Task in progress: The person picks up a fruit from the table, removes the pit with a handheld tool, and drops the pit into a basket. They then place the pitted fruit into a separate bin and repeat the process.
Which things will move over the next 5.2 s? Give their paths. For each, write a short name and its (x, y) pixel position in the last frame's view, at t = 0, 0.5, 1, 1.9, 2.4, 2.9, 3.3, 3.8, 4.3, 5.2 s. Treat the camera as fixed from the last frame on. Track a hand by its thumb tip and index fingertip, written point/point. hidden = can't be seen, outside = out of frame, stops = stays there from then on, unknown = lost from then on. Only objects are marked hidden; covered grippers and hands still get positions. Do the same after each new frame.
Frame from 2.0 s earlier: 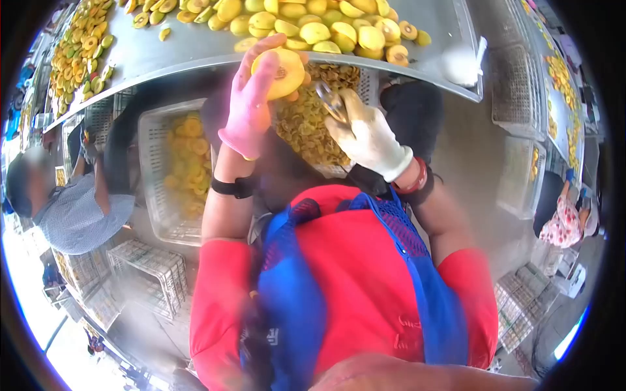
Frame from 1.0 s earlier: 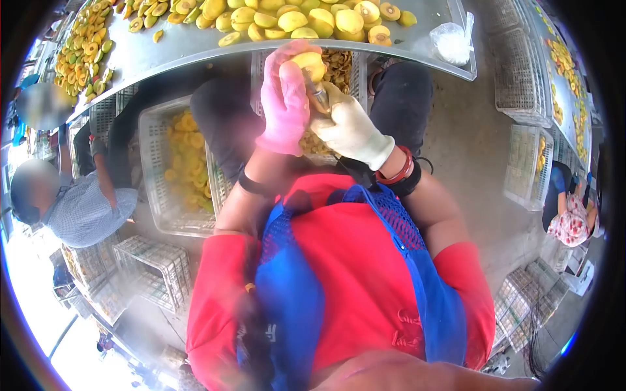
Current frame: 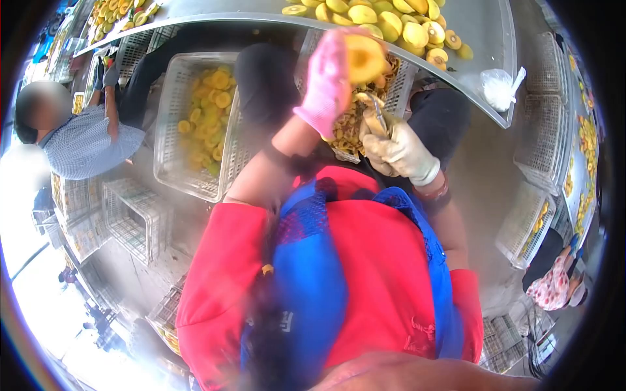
metal pitting tool: (376, 117) (369, 111) (372, 109) (386, 78) (376, 85) (378, 97) (374, 101) (398, 90) (408, 84) (396, 62)
yellow peach half: (324, 13) (324, 13) (324, 9) (371, 51) (382, 59) (388, 72) (379, 75) hidden hidden hidden
yellow peach half: hidden hidden hidden hidden hidden hidden hidden hidden (331, 1) (364, 51)
left hand: (333, 28)/(368, 34) (201, 71)/(187, 71) (339, 10)/(319, 17) (363, 31)/(380, 31) (355, 31)/(389, 45) (369, 45)/(398, 62) (364, 36)/(392, 65) (188, 65)/(177, 67) (349, 6)/outside (340, 16)/(370, 26)
right hand: (366, 135)/(366, 128) (365, 122)/(375, 112) (370, 122)/(380, 114) (378, 97)/(393, 87) (372, 102)/(381, 85) (365, 119)/(357, 108) (365, 125)/(360, 118) (387, 102)/(390, 91) (396, 93)/(404, 84) (373, 69)/(377, 65)

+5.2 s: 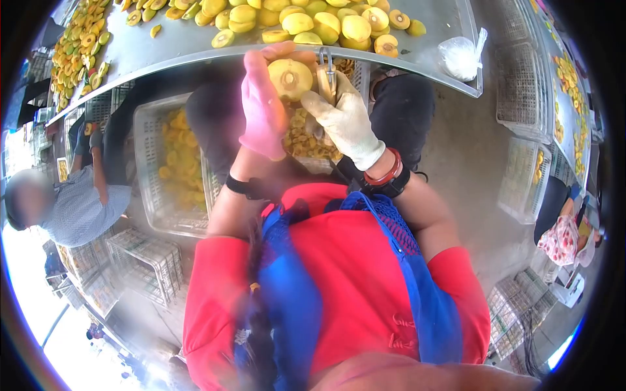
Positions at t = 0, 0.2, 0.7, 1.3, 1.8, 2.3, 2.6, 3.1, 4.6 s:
metal pitting tool: (327, 78) (307, 94) (306, 102) (303, 105) (302, 117) (299, 118) (299, 120) (303, 139) (316, 106)
yellow peach half: (290, 79) (284, 81) (288, 88) (282, 96) (287, 97) (288, 95) (284, 98) (298, 115) hidden
left hand: (251, 54)/(292, 46) (243, 58)/(290, 54) (246, 65)/(301, 65) (238, 91)/(294, 73) (240, 63)/(303, 77) (253, 68)/(304, 79) (234, 69)/(297, 76) (290, 96)/(306, 108) (235, 30)/(213, 22)
right hand: (303, 96)/(308, 87) (305, 114)/(313, 93) (308, 123)/(306, 97) (298, 125)/(298, 104) (301, 134)/(296, 116) (291, 139)/(288, 124) (293, 142)/(294, 137) (300, 163)/(302, 161) (309, 121)/(318, 104)

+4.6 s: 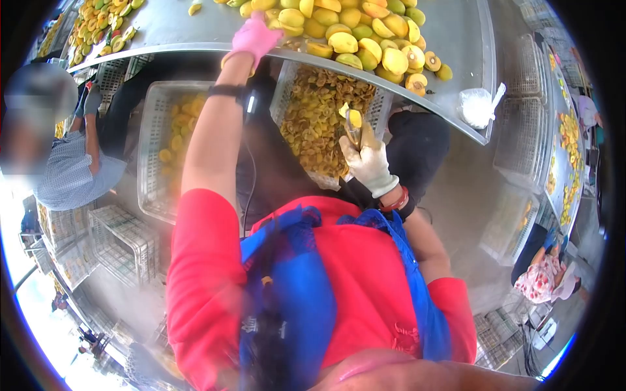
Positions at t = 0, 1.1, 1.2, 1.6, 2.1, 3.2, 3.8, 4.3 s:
metal pitting tool: (351, 127) (346, 122) (350, 122) (353, 124) (353, 128) (346, 129) (349, 132) (346, 141)
greenish-yellow peach half: hidden (319, 105) (315, 103) (315, 108) (319, 108) (336, 111) (340, 114) (342, 113)
left hand: (285, 32)/(263, 17) (331, 103)/(330, 96) (326, 96)/(328, 91) (300, 82)/(323, 84) (305, 83)/(327, 87) (317, 95)/(341, 88) (325, 117)/(339, 88) (342, 114)/(343, 91)
right hand: (342, 139)/(353, 125) (333, 142)/(335, 129) (336, 141)/(340, 129) (349, 138)/(358, 111) (347, 138)/(359, 103) (333, 146)/(344, 133) (333, 155)/(339, 132) (334, 158)/(337, 134)

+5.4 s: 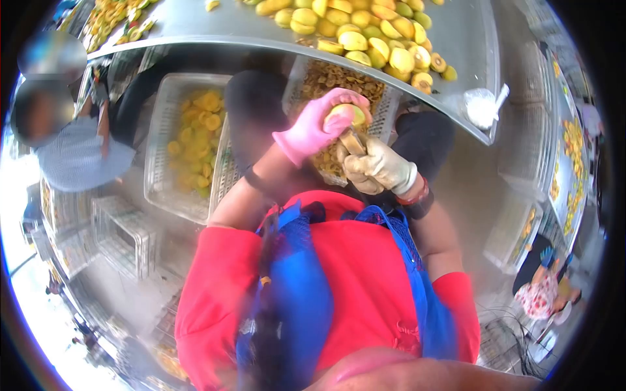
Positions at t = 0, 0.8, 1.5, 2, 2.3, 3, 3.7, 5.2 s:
metal pitting tool: (352, 143) (352, 138) (354, 131) (350, 128) (354, 132) (389, 91) (393, 100) (373, 107)
yellow peach half: hidden hidden hidden hidden (318, 31) (369, 73) (371, 93) (360, 91)
left hand: (355, 117)/(365, 102) (195, 104)/(197, 105) (323, 22)/(304, 8) (323, 37)/(316, 15) (319, 42)/(320, 20) (360, 62)/(378, 72) (375, 94)/(375, 90) (345, 70)/(357, 62)
right hand: (344, 166)/(344, 161) (354, 151)/(357, 137) (359, 145)/(362, 135) (351, 141)/(358, 130) (354, 145)/(361, 136) (360, 104)/(386, 79) (378, 115)/(389, 100) (361, 124)/(374, 119)

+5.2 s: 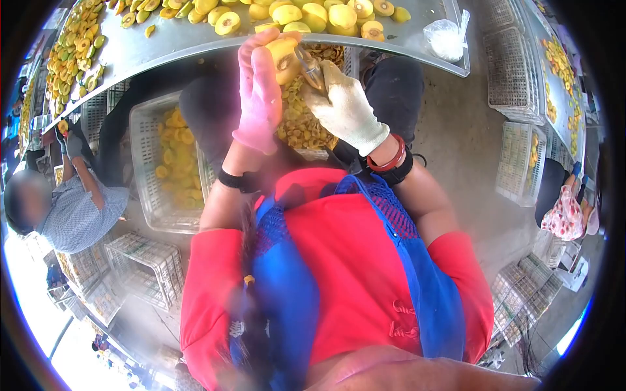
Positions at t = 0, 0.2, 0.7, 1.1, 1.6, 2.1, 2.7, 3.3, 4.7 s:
metal pitting tool: (310, 71) (309, 74) (312, 84) (312, 87) (315, 110) (278, 103) (289, 89) (298, 87) (310, 89)
yellow peach half: (283, 61) (283, 54) (290, 59) (300, 64) (302, 81) (265, 81) hidden hidden hidden
left hand: (256, 47)/(272, 34) (261, 52)/(278, 33) (294, 64)/(287, 37) (290, 66)/(300, 45) (310, 83)/(313, 58) (244, 69)/(275, 65) (102, 145)/(115, 130) (134, 69)/(168, 14) (126, 75)/(163, 58)
right hand: (304, 93)/(316, 83) (301, 97)/(311, 86) (302, 103)/(305, 82) (303, 110)/(299, 103) (309, 126)/(313, 122) (275, 127)/(280, 122) (290, 105)/(296, 95) (294, 100)/(301, 92) (306, 103)/(310, 97)

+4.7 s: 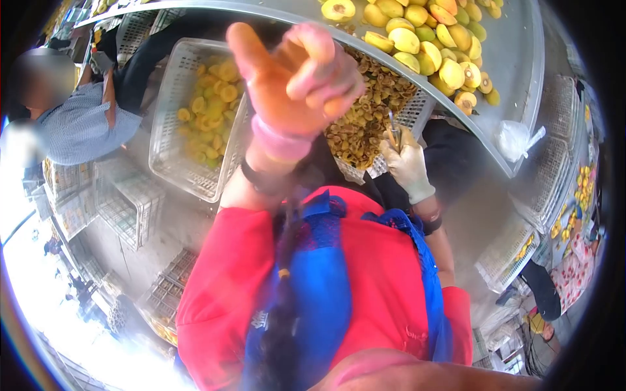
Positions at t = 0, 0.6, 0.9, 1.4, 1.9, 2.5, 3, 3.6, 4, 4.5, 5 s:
metal pitting tool: (393, 131) (397, 132) (410, 128) (409, 130) (403, 141) (392, 138) (398, 145) (399, 140) (391, 139) (395, 156) (395, 177)
large yellow peach half: (338, 9) (350, 10) (380, 34) (396, 105) (405, 124) (403, 124) (406, 130) (411, 135) (407, 128) (405, 142) (413, 158)
left hand: (232, 25)/(319, 49) (359, 13)/(333, 2) (388, 21)/(387, 22) (384, 63)/(419, 79) (388, 92)/(425, 108) (395, 81)/(424, 114) (381, 95)/(428, 112) (397, 118)/(435, 117) (398, 79)/(429, 113) (389, 100)/(431, 138) (425, 153)/(421, 157)
right hand: (384, 142)/(388, 137) (390, 144)/(397, 136) (396, 139)/(406, 127) (394, 140)/(411, 126) (389, 154)/(399, 142) (382, 157)/(408, 119) (381, 157)/(402, 137) (384, 156)/(401, 140) (383, 153)/(393, 137) (381, 178)/(377, 164) (377, 193)/(376, 178)

